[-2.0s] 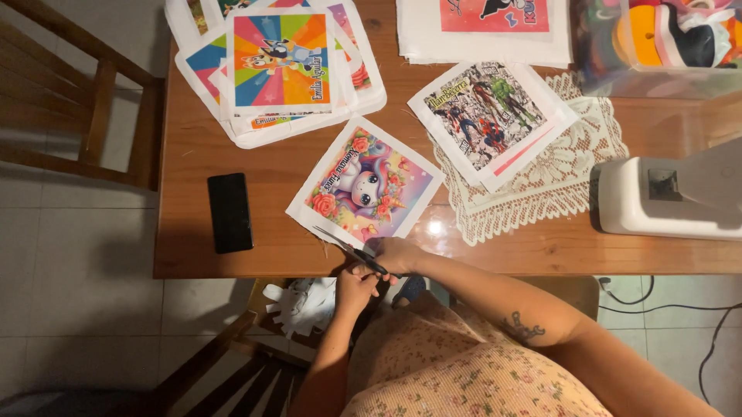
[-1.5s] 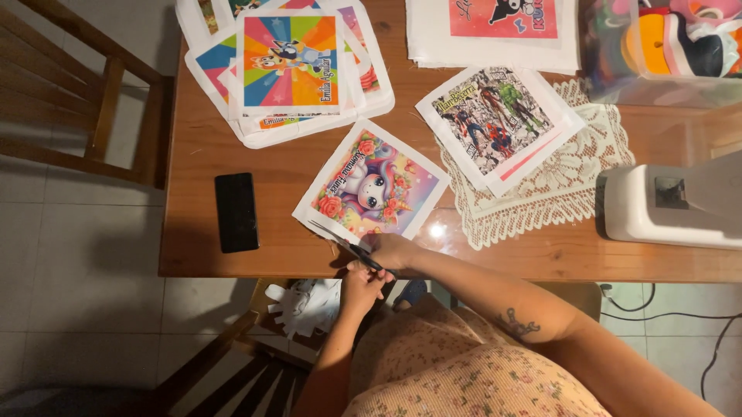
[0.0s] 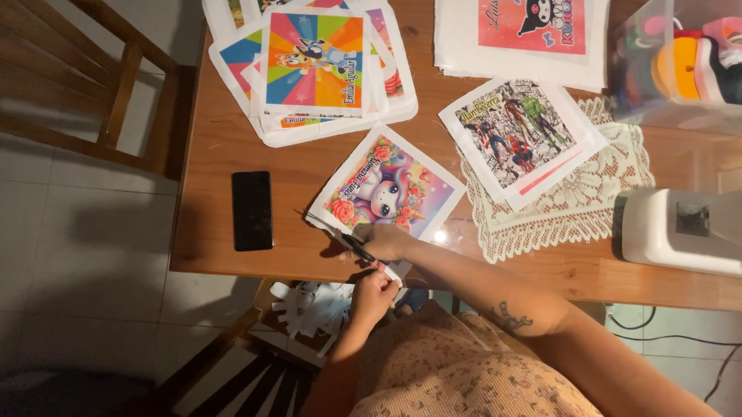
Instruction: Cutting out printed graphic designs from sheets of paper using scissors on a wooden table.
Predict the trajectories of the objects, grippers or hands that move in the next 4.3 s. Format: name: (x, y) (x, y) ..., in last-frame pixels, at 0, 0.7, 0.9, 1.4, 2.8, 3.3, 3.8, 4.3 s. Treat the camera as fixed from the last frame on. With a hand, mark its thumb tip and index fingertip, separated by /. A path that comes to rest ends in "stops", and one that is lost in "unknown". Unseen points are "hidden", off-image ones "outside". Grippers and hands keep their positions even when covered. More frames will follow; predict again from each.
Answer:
black-handled scissors: (349, 242) (341, 237) (337, 233) (370, 296) (464, 282) (447, 256) stops
unicorn print sheet: (385, 193) (385, 194) (386, 193) (386, 194) (398, 222) (408, 238) (409, 240) (420, 242)
left hand: (397, 282)/(395, 287) (398, 285)/(397, 285) (399, 287)/(398, 285) (360, 321)/(347, 330) (404, 268)/(405, 265) (418, 260)/(420, 254) stops
right hand: (358, 254)/(354, 249) (335, 254)/(349, 247) (331, 252)/(344, 245) (376, 303)/(396, 299) (479, 312)/(485, 302) (454, 293)/(469, 273) (452, 295)/(470, 273) (457, 287)/(478, 276)

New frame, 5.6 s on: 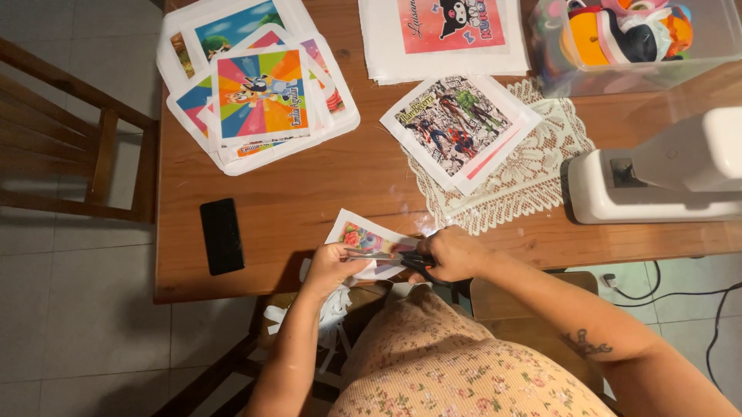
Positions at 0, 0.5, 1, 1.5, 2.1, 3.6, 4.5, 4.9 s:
black-handled scissors: (401, 257) (400, 258) (402, 247) (405, 216) (443, 225) (410, 245) stops
unicorn print sheet: (365, 248) (364, 250) (365, 251) (384, 251) (379, 241) (386, 258) (384, 253) (384, 261)
left hand: (369, 265)/(369, 258) (370, 265)/(367, 258) (371, 263)/(370, 258) (358, 273)/(351, 262) (335, 222)/(334, 214) (386, 250)/(378, 241) (375, 244)/(374, 238) (382, 251)/(379, 246)
right hand: (415, 283)/(437, 270) (416, 279)/(436, 268) (407, 271)/(425, 263) (399, 243)/(412, 243) (429, 240)/(440, 241) (418, 269)/(439, 257) (422, 269)/(447, 257) (424, 271)/(448, 258)

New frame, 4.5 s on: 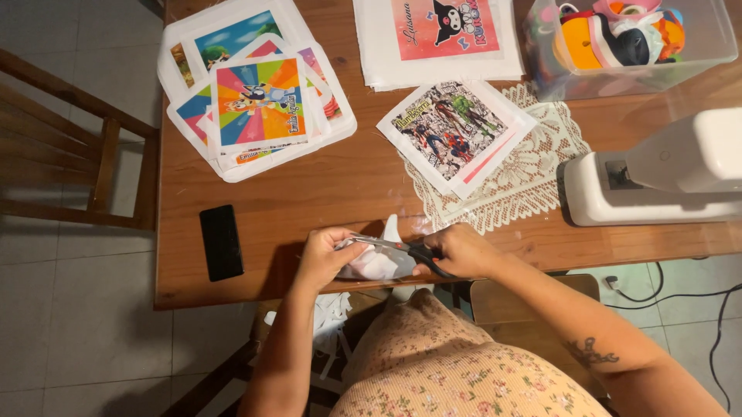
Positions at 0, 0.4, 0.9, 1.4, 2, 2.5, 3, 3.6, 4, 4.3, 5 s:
black-handled scissors: (410, 249) (408, 251) (406, 252) (390, 224) (455, 187) (405, 243) (397, 246) (403, 248) (411, 248) (406, 251) (403, 256)
unicorn print sheet: (378, 257) (378, 265) (379, 269) (389, 273) (385, 249) (358, 273) (362, 278) (360, 279) stops
left hand: (369, 248)/(368, 242) (376, 255)/(374, 250) (380, 261)/(374, 254) (393, 266)/(374, 217) (327, 255)/(327, 249) (359, 245)/(362, 238) (369, 246)/(372, 243) (366, 252)/(367, 251) (368, 252)/(369, 249) (376, 262)/(373, 258) (377, 271)/(372, 266)
right hand: (416, 273)/(441, 260) (418, 274)/(442, 261) (422, 270)/(441, 262) (383, 257)/(393, 249) (430, 222)/(436, 214) (414, 274)/(426, 257) (402, 279)/(422, 262) (415, 273)/(436, 262) (419, 272)/(440, 260) (414, 276)/(439, 262) (413, 276)/(437, 267)

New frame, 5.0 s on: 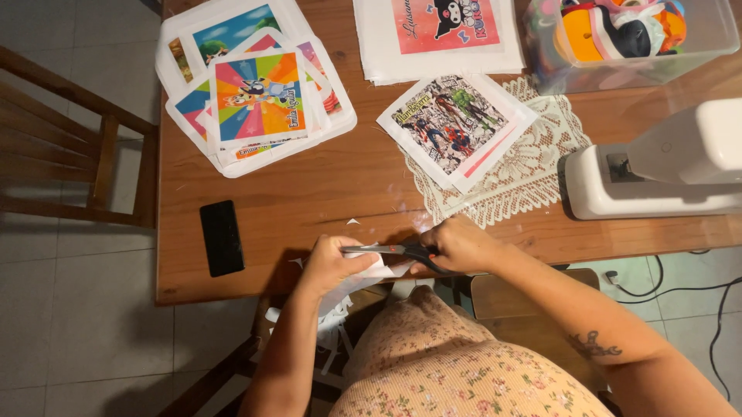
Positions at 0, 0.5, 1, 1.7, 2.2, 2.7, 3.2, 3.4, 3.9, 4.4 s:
black-handled scissors: (403, 250) (401, 237) (289, 273) (395, 222) (453, 232) (417, 258) (410, 267) (410, 268) (421, 272) (424, 269)
unicorn print sheet: (357, 276) (367, 327) (340, 392) (354, 294) (380, 272) (385, 305) (384, 303) (387, 306) (381, 314) (381, 314)
left hand: (377, 265)/(372, 261) (348, 333)/(348, 333) (334, 386)/(337, 382) (340, 328)/(329, 333) (342, 272)/(338, 280) (384, 274)/(389, 265) (379, 275)/(384, 270) (382, 276)/(386, 273) (381, 285)/(386, 284) (376, 289)/(378, 285)
right hand: (414, 270)/(438, 261) (405, 264)/(412, 244) (293, 295)/(282, 265) (382, 265)/(386, 256) (439, 265)/(446, 258) (431, 303)/(440, 272) (423, 306)/(435, 276) (423, 305)/(441, 279) (434, 303)/(458, 279) (438, 296)/(463, 275)

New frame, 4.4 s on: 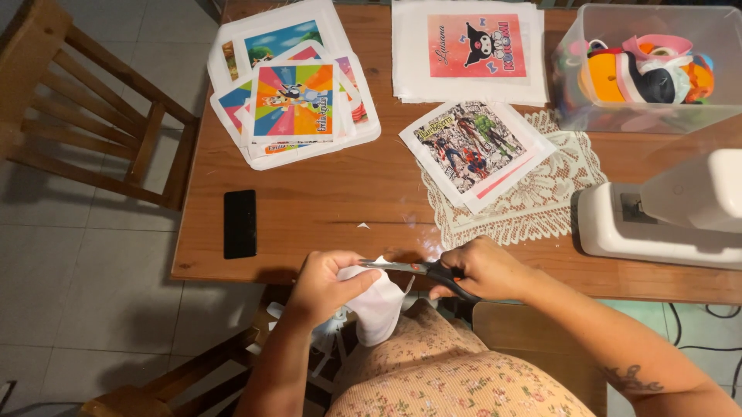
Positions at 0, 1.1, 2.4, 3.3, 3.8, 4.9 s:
black-handled scissors: (422, 269) (417, 274) (313, 270) (386, 275) (416, 261) (411, 252)
unicorn print sheet: (374, 303) (382, 308) (201, 351) (286, 142) (311, 134) (308, 115)
left hand: (373, 279)/(376, 276) (384, 291)/(381, 289) (120, 347)/(118, 345) (352, 130)/(345, 121) (282, 122)/(264, 115) (268, 217)/(235, 200)
right hand: (431, 296)/(458, 280) (431, 291)/(457, 276) (310, 293)/(312, 273) (375, 290)/(385, 286) (403, 277)/(402, 267) (402, 270)/(404, 269)

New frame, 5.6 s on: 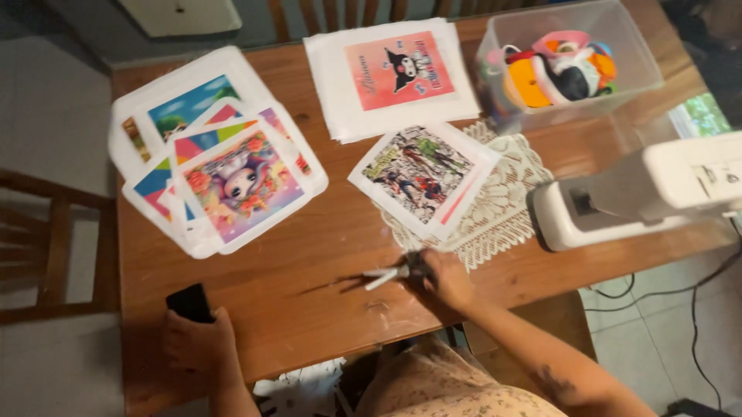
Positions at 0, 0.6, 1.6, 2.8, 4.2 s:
black-handled scissors: (406, 270) (410, 231) (388, 203) (455, 188) (421, 350)
superhero print sheet: (416, 175) (416, 175) (396, 173) (341, 258) (340, 258)
left hand: (215, 316)/(169, 315) (278, 290)/(242, 274) (366, 343)/(366, 321) (362, 353)/(340, 324) (338, 358)/(323, 342)
right hand: (426, 280)/(423, 264) (425, 240)/(429, 227) (404, 217)/(395, 206) (458, 202)/(461, 187) (427, 366)/(436, 376)

